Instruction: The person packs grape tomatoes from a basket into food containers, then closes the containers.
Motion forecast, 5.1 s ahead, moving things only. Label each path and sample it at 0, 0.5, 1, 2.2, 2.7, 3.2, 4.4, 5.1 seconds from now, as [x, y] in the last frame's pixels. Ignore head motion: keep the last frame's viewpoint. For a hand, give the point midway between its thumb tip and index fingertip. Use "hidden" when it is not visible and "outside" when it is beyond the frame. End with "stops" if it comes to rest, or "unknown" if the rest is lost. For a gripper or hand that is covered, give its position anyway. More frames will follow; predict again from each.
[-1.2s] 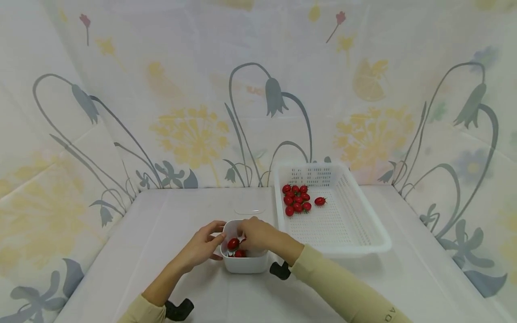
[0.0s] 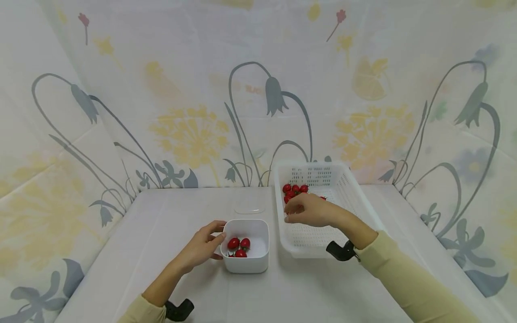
red grape tomato: [322, 198] [322, 198] [322, 198] [320, 201] [318, 203] [315, 203] [307, 211] [294, 216]
right hand: [288, 216] [315, 195] [327, 196] [320, 201] [317, 199] [314, 198] [304, 207] [292, 212]

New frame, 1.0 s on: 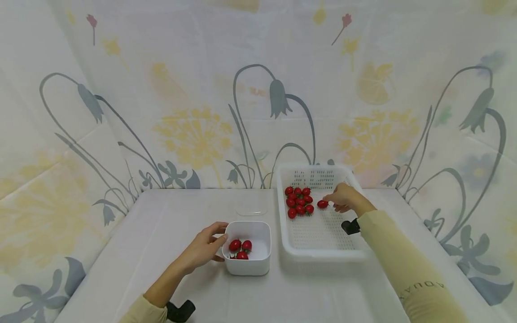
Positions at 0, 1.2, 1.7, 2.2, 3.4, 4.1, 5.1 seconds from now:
red grape tomato: [322, 204] [323, 204] [321, 206] [317, 206] [309, 215] [296, 219] [254, 233]
right hand: [329, 199] [322, 204] [319, 203] [316, 201] [306, 210] [295, 215] [254, 231]

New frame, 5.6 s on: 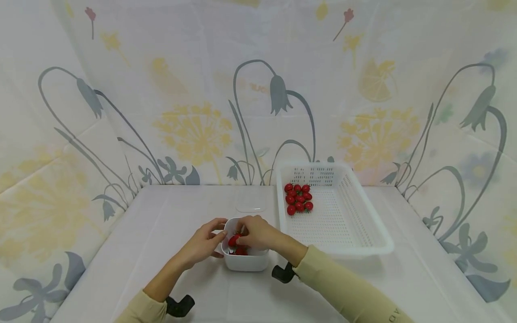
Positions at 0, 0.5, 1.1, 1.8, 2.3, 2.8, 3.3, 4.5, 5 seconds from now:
red grape tomato: [239, 239] [242, 243] [248, 249] stops
right hand: [240, 238] [242, 245] [248, 240] [272, 230] [299, 219] [320, 200] [320, 198] [308, 208] [310, 206]

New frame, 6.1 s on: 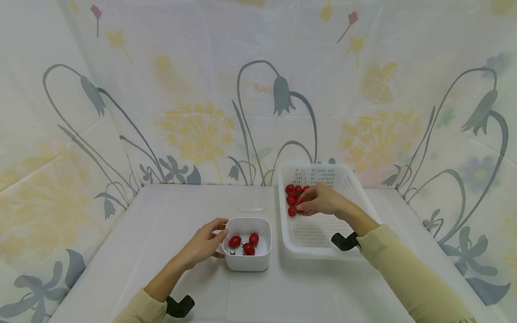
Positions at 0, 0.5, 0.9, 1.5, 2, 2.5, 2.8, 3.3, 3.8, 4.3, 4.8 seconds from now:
red grape tomato: [301, 208] [287, 215] [273, 219] [246, 232] [237, 240] [240, 245] stops
right hand: [299, 206] [287, 214] [274, 218] [246, 231] [237, 240] [240, 244] [240, 245] [245, 241] [267, 232] [293, 216] [301, 210]

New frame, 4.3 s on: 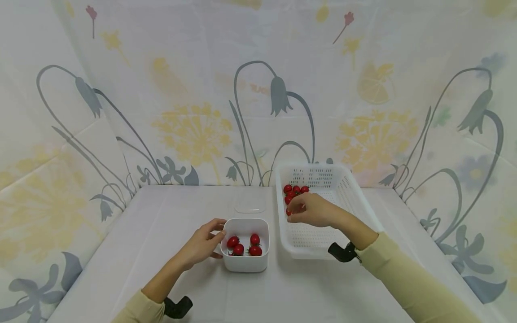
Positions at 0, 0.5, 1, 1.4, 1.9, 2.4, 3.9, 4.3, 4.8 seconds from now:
red grape tomato: [289, 212] [289, 212] [289, 212] [289, 212] [291, 212] [291, 212] [287, 208] [276, 211] [255, 224]
right hand: [290, 216] [299, 210] [295, 213] [294, 215] [292, 213] [291, 213] [290, 208] [279, 211] [257, 225]

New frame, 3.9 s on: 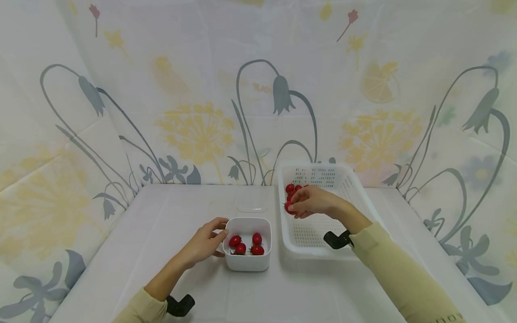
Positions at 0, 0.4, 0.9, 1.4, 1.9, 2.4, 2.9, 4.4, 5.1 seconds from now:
red grape tomato: [289, 207] [279, 210] [257, 223] [242, 232] [240, 237] [243, 239] [248, 240] stops
right hand: [292, 208] [281, 211] [259, 224] [245, 233] [243, 237] [246, 240] [249, 237] [301, 211] [313, 201]

